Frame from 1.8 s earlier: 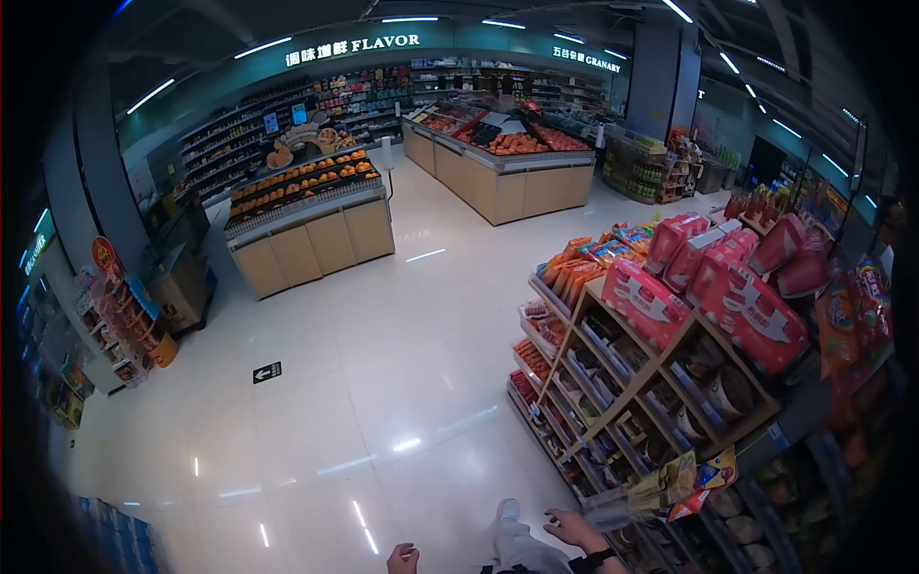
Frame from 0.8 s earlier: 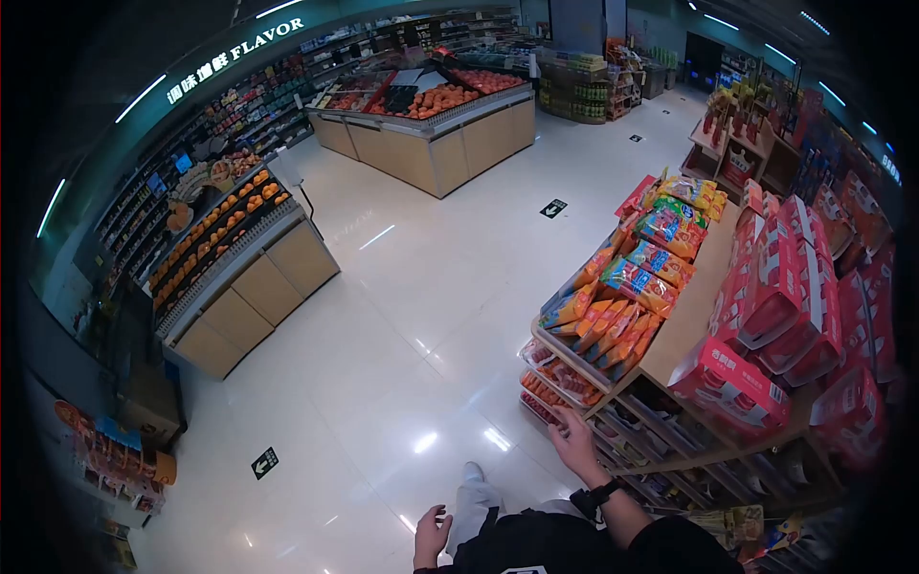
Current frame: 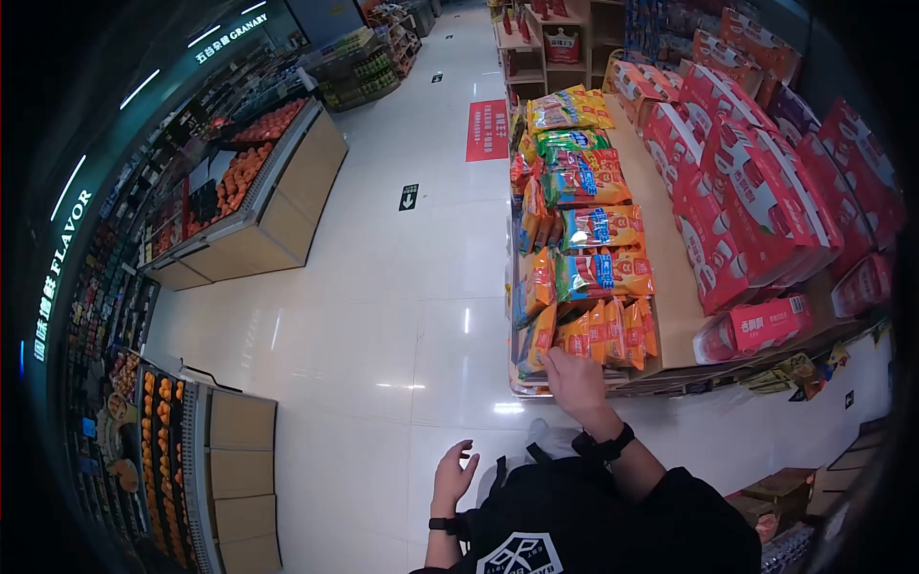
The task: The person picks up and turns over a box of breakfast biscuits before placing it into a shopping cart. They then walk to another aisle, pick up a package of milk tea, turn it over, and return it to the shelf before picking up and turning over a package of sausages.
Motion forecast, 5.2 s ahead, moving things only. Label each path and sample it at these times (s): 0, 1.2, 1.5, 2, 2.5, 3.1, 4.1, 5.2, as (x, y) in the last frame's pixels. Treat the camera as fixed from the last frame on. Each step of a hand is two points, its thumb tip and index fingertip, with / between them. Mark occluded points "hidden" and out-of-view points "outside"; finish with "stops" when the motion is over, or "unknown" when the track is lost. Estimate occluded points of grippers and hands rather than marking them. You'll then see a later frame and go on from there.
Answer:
orange and blue sausage pack: (541, 339) (440, 432) (438, 431) (426, 454) (454, 467) (456, 469) (430, 488) (373, 443)
left hand: (476, 455)/(469, 443) (423, 451)/(438, 428) (432, 465)/(439, 419) (397, 426)/(459, 429) (417, 448)/(461, 434) (447, 489)/(463, 453) (402, 475)/(462, 483) (383, 458)/(389, 425)
right hand: (549, 363)/(558, 364) (427, 474)/(462, 443) (438, 471)/(474, 444) (461, 508)/(484, 480) (466, 508)/(494, 466) (465, 505)/(497, 476) (447, 518)/(486, 484) (373, 461)/(379, 435)

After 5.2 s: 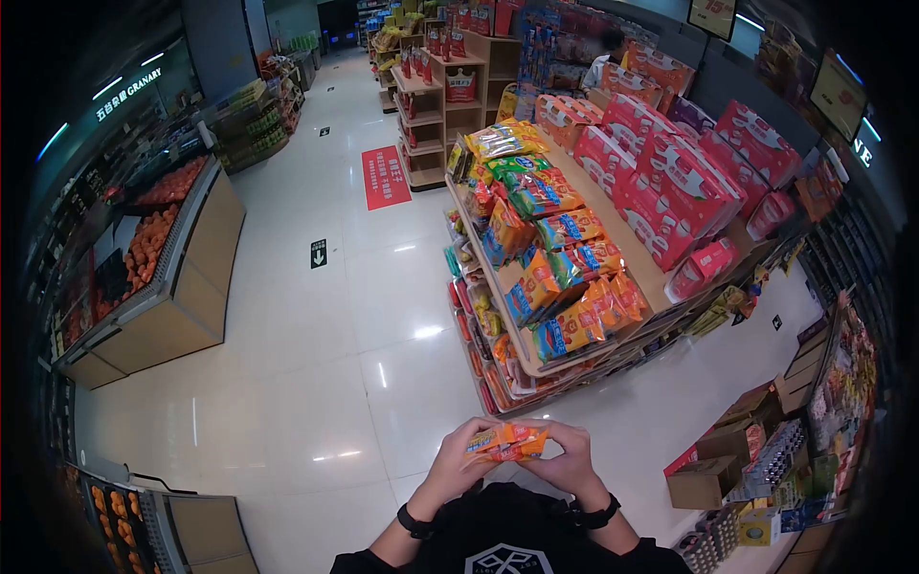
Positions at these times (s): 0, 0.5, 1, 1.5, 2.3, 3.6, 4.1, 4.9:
orange and blue sausage pack: (508, 442) (542, 383) (581, 299) (565, 280) (535, 265) hidden hidden hidden
orange and blue sausage pack: (584, 261) (584, 261) (584, 261) (584, 261) (584, 261) (558, 248) (598, 262) (587, 255)
left hand: (509, 460)/(501, 425) (527, 397)/(526, 377) (562, 307)/(558, 287) (545, 269)/(546, 257) (513, 267)/(532, 250) (556, 243)/(562, 218) (576, 252)/(587, 243) (575, 246)/(589, 252)
right hand: (515, 460)/(519, 426) (541, 397)/(540, 371) (579, 303)/(584, 296) (573, 301)/(582, 296) (563, 324)/(588, 332) (564, 249)/(589, 251) (606, 261)/(599, 264) (592, 256)/(606, 246)

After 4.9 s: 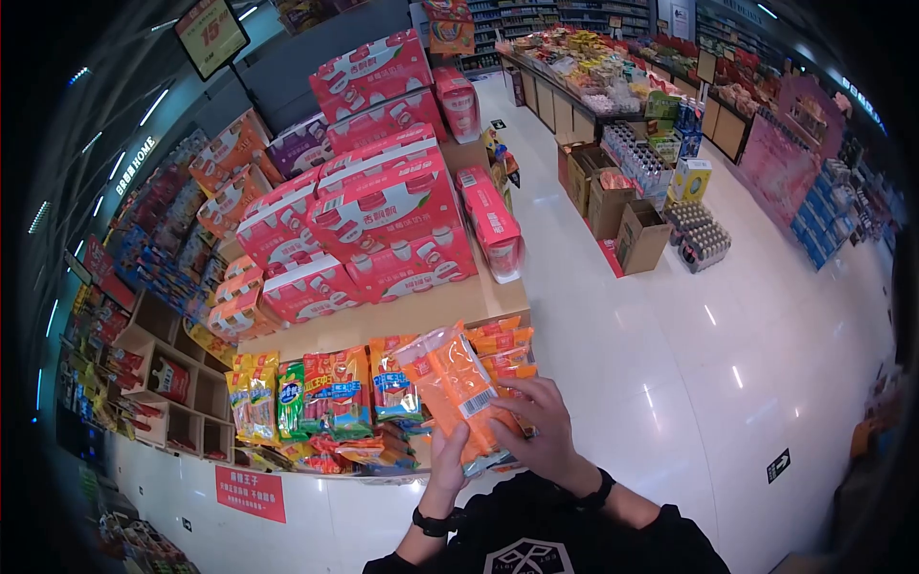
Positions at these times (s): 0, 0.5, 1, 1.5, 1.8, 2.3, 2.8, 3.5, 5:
orange and blue sausage pack: (458, 395) (490, 404) (496, 401) (500, 389) (502, 389) (478, 380) (488, 390) (491, 386) (451, 364)
left hand: (460, 423)/(461, 397) (500, 444)/(490, 408) (491, 431)/(491, 403) (500, 421)/(489, 392) (499, 416)/(489, 389) (506, 415)/(483, 385) (482, 409)/(463, 382) (484, 392)/(457, 365) (463, 399)/(448, 382)
right hand: (499, 424)/(490, 402) (513, 418)/(503, 393) (515, 416)/(507, 388) (507, 407)/(510, 377) (520, 391)/(509, 376) (503, 405)/(502, 379) (503, 420)/(504, 384) (505, 395)/(510, 365) (464, 382)/(470, 355)

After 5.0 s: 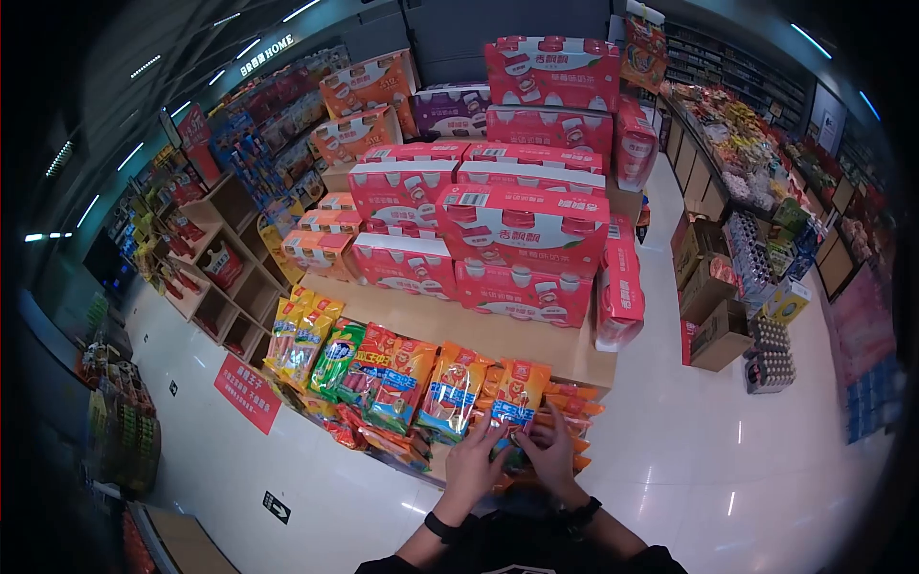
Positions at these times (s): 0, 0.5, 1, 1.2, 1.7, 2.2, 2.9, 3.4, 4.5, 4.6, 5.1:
orange and blue sausage pack: (452, 393) (449, 395) (469, 393) (442, 421) (509, 565) outside outside outside outside (445, 573) (459, 504)
left hand: (511, 451)/(506, 428) (446, 437)/(448, 448) (461, 430)/(471, 436) (438, 449)/(452, 452) outside outside outside outside outside outside/(420, 565) (447, 560)/(432, 500)
right hand: (521, 434)/(538, 408) (511, 442)/(525, 427) (481, 506)/(495, 496) (464, 517)/(477, 506) outside/(503, 553) outside outside outside outside outside (447, 531)/(456, 511)

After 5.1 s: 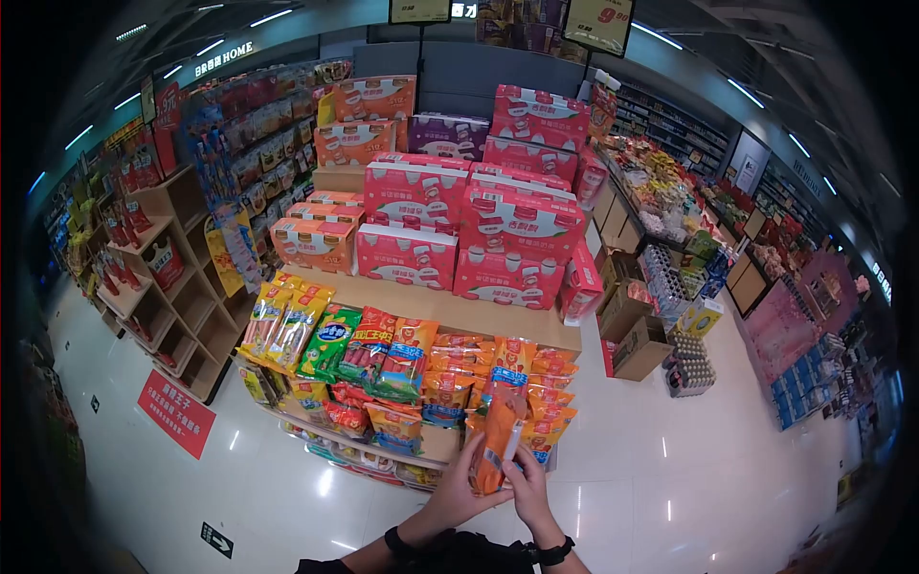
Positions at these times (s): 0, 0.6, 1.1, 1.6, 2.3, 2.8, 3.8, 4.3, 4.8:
orange and blue sausage pack: (498, 441) (471, 359) (455, 357) (455, 366) stops
yellow corn sausage pack: (309, 397) (309, 397) (309, 397) (309, 397) (309, 397) (309, 397) (309, 397) (309, 397) (301, 417)
left hand: (509, 490)/(481, 434) (459, 356)/(460, 345) (473, 390)/(470, 359) (470, 417)/(469, 396) (478, 558)/(481, 544) outside/(444, 564) (267, 509)/(264, 493) (285, 440)/(282, 414) (299, 425)/(304, 404)
right hand: (502, 461)/(501, 444) (503, 425)/(514, 410) (483, 435)/(493, 413) (487, 470)/(495, 438) (505, 567)/(501, 544) outside/(470, 564) (276, 475)/(287, 442) (310, 429)/(338, 410) (304, 432)/(307, 408)

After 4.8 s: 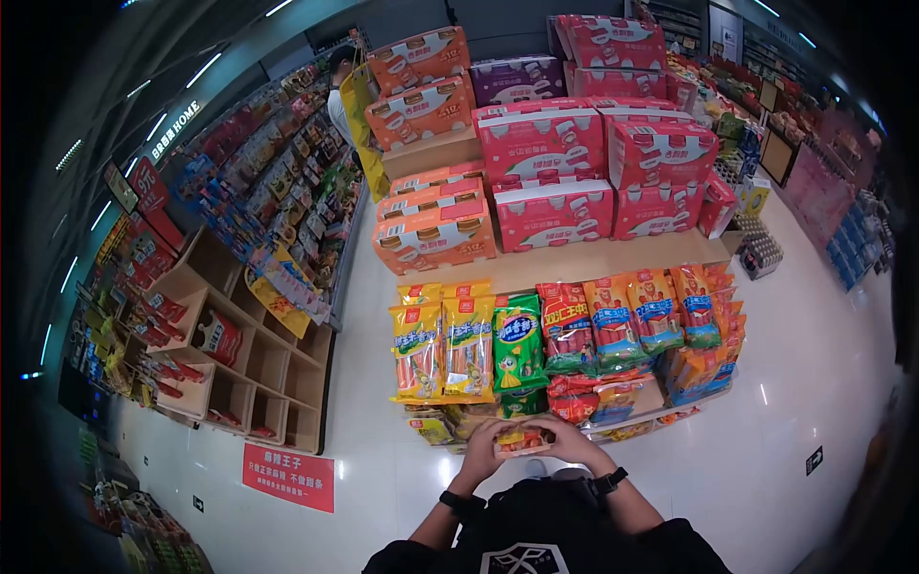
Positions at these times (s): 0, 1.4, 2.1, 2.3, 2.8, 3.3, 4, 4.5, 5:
yellow corn sausage pack: (523, 439) (478, 397) (456, 434) (464, 437) (500, 434) (508, 447) (496, 444) (464, 475) (481, 459)
left hand: (515, 448)/(511, 423) (466, 436)/(472, 420) (440, 431)/(478, 403) (430, 437)/(478, 405) (491, 461)/(492, 444) (513, 481)/(505, 457) (503, 478)/(483, 445) (431, 466)/(479, 435) (459, 462)/(477, 441)
right hand: (532, 453)/(523, 426) (503, 423)/(491, 403) (482, 479)/(478, 457) (497, 465)/(495, 439) (520, 461)/(515, 442) (532, 471)/(524, 455) (520, 476)/(518, 454) (496, 505)/(486, 490) (502, 476)/(501, 445)

